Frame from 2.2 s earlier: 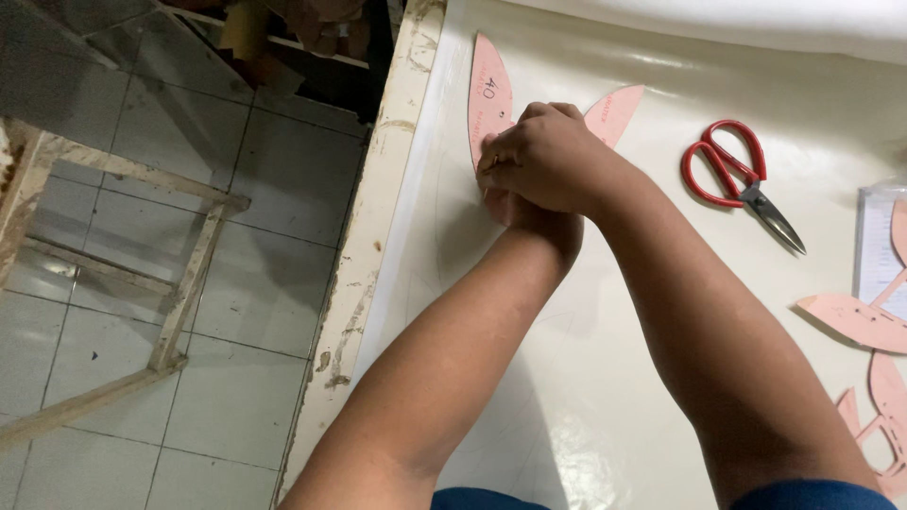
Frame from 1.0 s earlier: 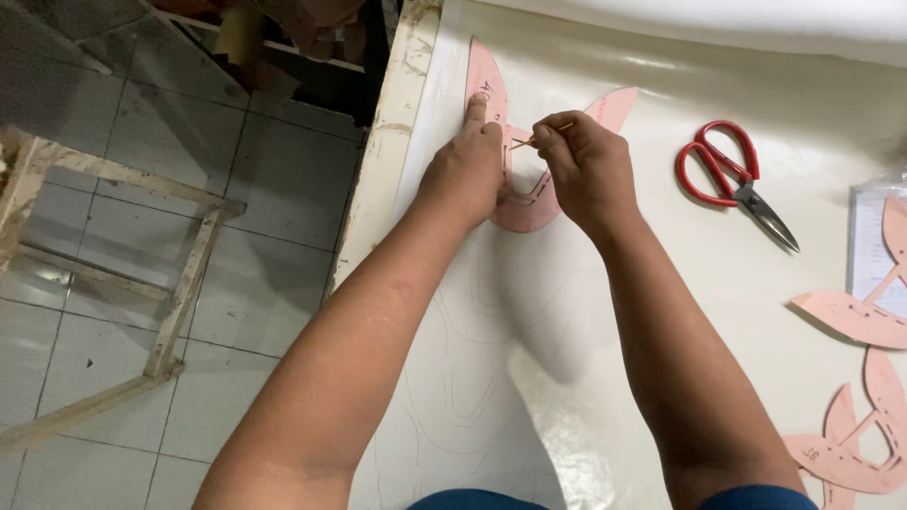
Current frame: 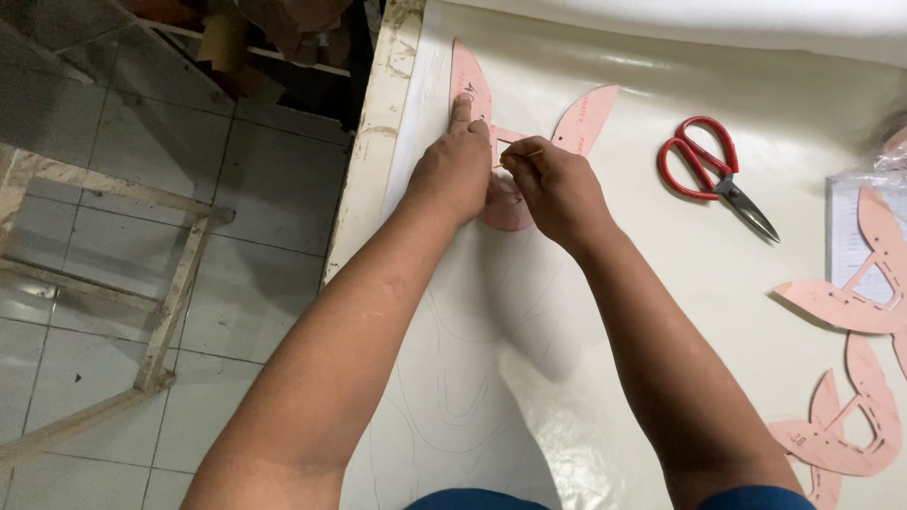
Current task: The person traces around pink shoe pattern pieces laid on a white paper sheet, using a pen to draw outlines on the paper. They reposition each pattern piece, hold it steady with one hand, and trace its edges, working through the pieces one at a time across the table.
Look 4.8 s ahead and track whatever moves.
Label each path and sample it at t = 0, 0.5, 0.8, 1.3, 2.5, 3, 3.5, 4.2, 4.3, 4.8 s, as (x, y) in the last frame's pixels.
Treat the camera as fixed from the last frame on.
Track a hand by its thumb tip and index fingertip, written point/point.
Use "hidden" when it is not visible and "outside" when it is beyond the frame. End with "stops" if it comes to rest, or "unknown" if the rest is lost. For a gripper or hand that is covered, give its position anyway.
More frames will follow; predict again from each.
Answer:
thin yellow pen: (513, 159) (507, 178) (528, 179) (531, 192) (550, 167) (527, 181) (549, 155) (582, 128) (581, 130) (575, 150)
left hand: (478, 173)/(471, 139) (477, 174)/(470, 139) (475, 181)/(470, 137) (464, 177)/(461, 139) (465, 207)/(451, 131) (469, 207)/(457, 134) (472, 207)/(462, 137) (480, 210)/(464, 136) stops
right hand: (515, 163)/(511, 156) (507, 180)/(500, 169) (517, 185)/(512, 175) (521, 203)/(526, 196) (536, 172)/(534, 175) (521, 190)/(520, 189) (543, 165)/(541, 156) (567, 129)/(567, 131) (568, 133)/(567, 135) (558, 154)/(558, 153)

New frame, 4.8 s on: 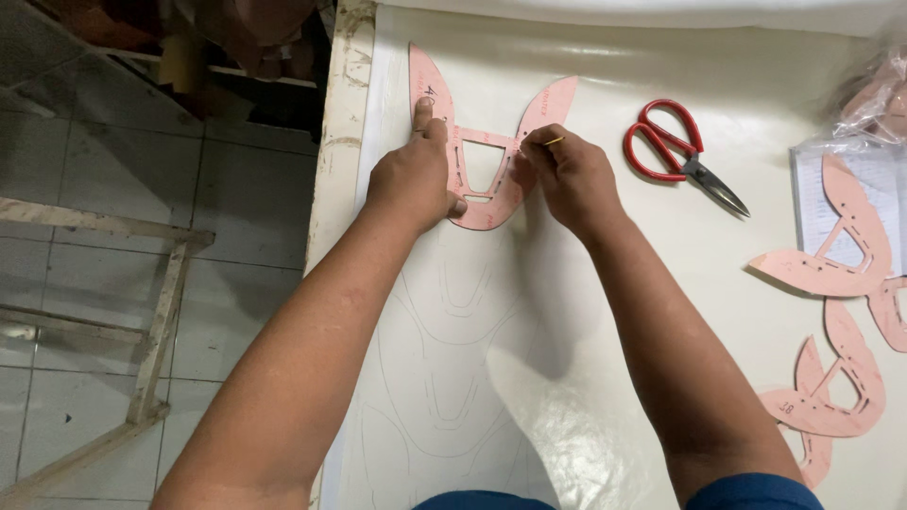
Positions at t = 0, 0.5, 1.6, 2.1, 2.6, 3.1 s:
thin yellow pen: (546, 143) (482, 100) (492, 106) (484, 101) (486, 118) (595, 73)
left hand: (459, 212)/(430, 137) (453, 159)/(420, 97) (463, 212)/(440, 145) (461, 212)/(438, 145) (463, 213)/(441, 145) (469, 207)/(439, 147)
right hand: (530, 149)/(530, 147) (464, 108)/(463, 110) (479, 105)/(473, 109) (465, 112)/(468, 117) (467, 128)/(466, 132) (589, 96)/(583, 76)

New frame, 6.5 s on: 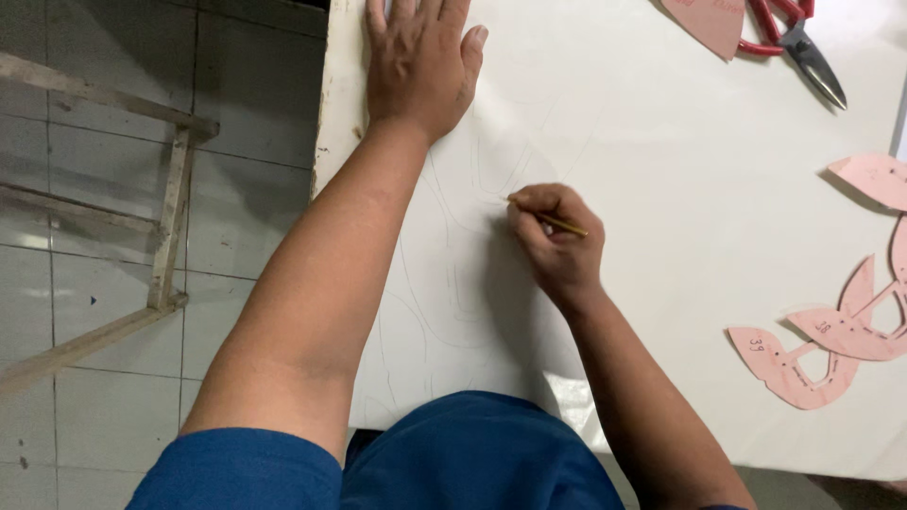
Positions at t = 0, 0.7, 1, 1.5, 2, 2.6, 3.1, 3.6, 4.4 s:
pink shoe pattern piece marked 39: (802, 354) (802, 354) (802, 354) (802, 354) (776, 338) (654, 295) (695, 329) (632, 315) (611, 280)
thin yellow pen: (553, 221) (558, 113) (618, 149) (877, 307) (803, 356) (676, 289) (716, 303) (699, 283) (675, 254)
right hand: (517, 206)/(520, 203) (527, 100)/(533, 100) (589, 144)/(570, 142) (834, 300)/(867, 299) (763, 337)/(778, 358) (659, 290)/(661, 290) (677, 300)/(686, 299) (635, 285)/(662, 246) (643, 271)/(667, 227)

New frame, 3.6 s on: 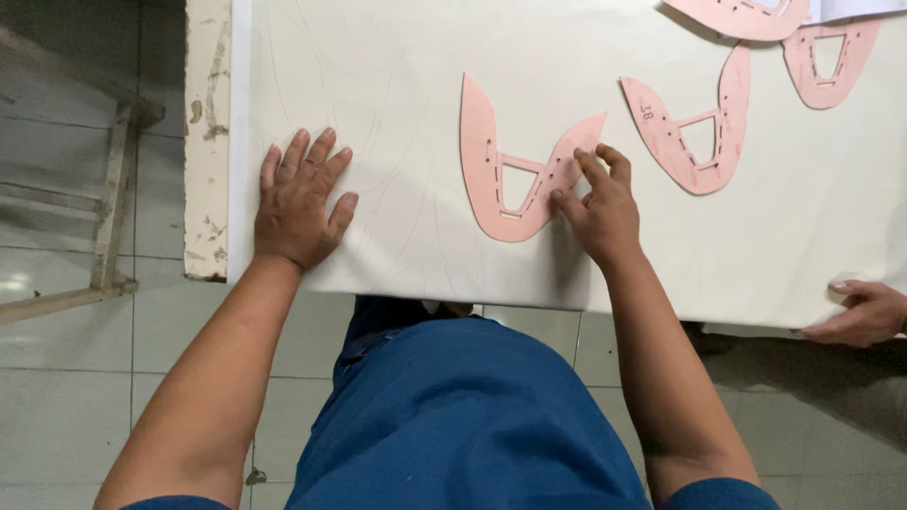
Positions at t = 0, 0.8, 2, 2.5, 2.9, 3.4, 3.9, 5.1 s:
pink shoe pattern piece marked 39: (523, 169) (513, 155) stops
thin yellow pen: (611, 180) (590, 163) (584, 165) (582, 163) (583, 164) (581, 162) (581, 163) (489, 104)
left hand: (351, 196)/(346, 155) (456, 180)/(449, 126) (460, 192)/(448, 132) (458, 191)/(446, 131) (460, 192)/(447, 132) (464, 206)/(453, 140) (468, 216)/(453, 141) (469, 216)/(468, 182)
right hand: (556, 194)/(575, 154) (564, 184)/(580, 139) (559, 190)/(580, 147) (559, 191)/(577, 147) (559, 190)/(577, 146) (558, 189)/(576, 147) (558, 189)/(577, 146) (485, 115)/(478, 115)

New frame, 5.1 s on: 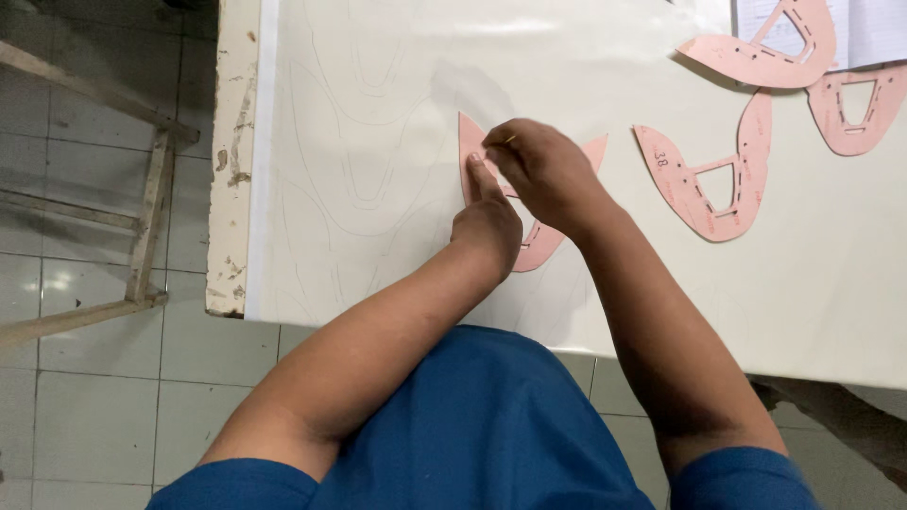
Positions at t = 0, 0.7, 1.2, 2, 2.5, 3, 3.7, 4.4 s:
thin yellow pen: (505, 142) (480, 119) (486, 101) (539, 191) (533, 223) (570, 199) (576, 188) (631, 137)
left hand: (484, 244)/(484, 210) (497, 220)/(486, 170) (490, 227)/(489, 182) (496, 204)/(492, 175) (480, 216)/(485, 184) (483, 218)/(486, 178) (492, 224)/(525, 199) (489, 223)/(526, 198)
right hand: (500, 153)/(494, 151) (478, 128)/(475, 142) (480, 103)/(478, 110) (531, 191)/(530, 187) (528, 232)/(525, 227) (560, 199)/(560, 199) (571, 185)/(573, 186) (627, 134)/(628, 136)

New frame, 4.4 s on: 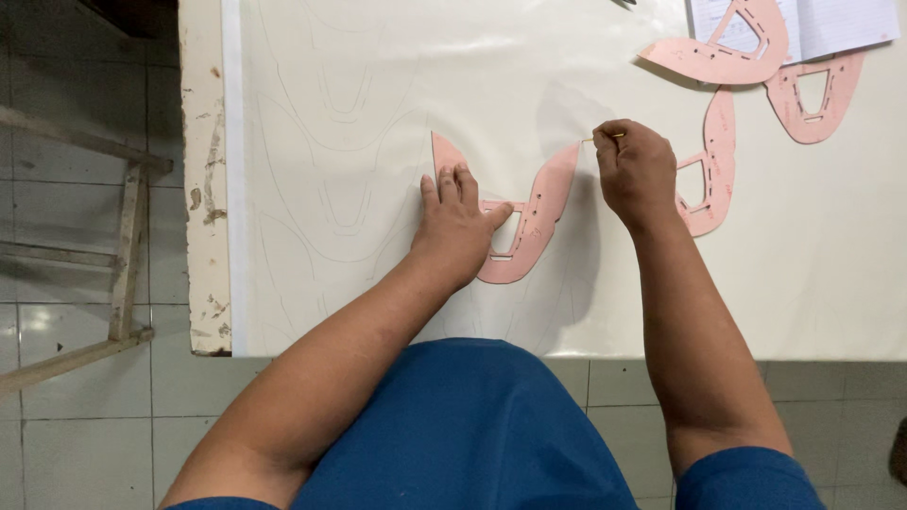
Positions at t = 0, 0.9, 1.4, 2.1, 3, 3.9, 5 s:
thin yellow pen: (604, 137) (515, 288) (475, 240) (460, 208) (514, 214) (508, 229) (533, 253)
left hand: (472, 233)/(506, 205) (463, 225)/(468, 184) (459, 220)/(468, 189) (495, 271)/(501, 236) (464, 241)/(470, 209) (470, 229)/(469, 208) (474, 252)/(468, 210)
right hand: (599, 135)/(600, 136) (513, 293)/(510, 283) (478, 241)/(475, 231) (460, 219)/(459, 223) (509, 217)/(506, 210) (508, 232)/(508, 227) (526, 258)/(527, 253)

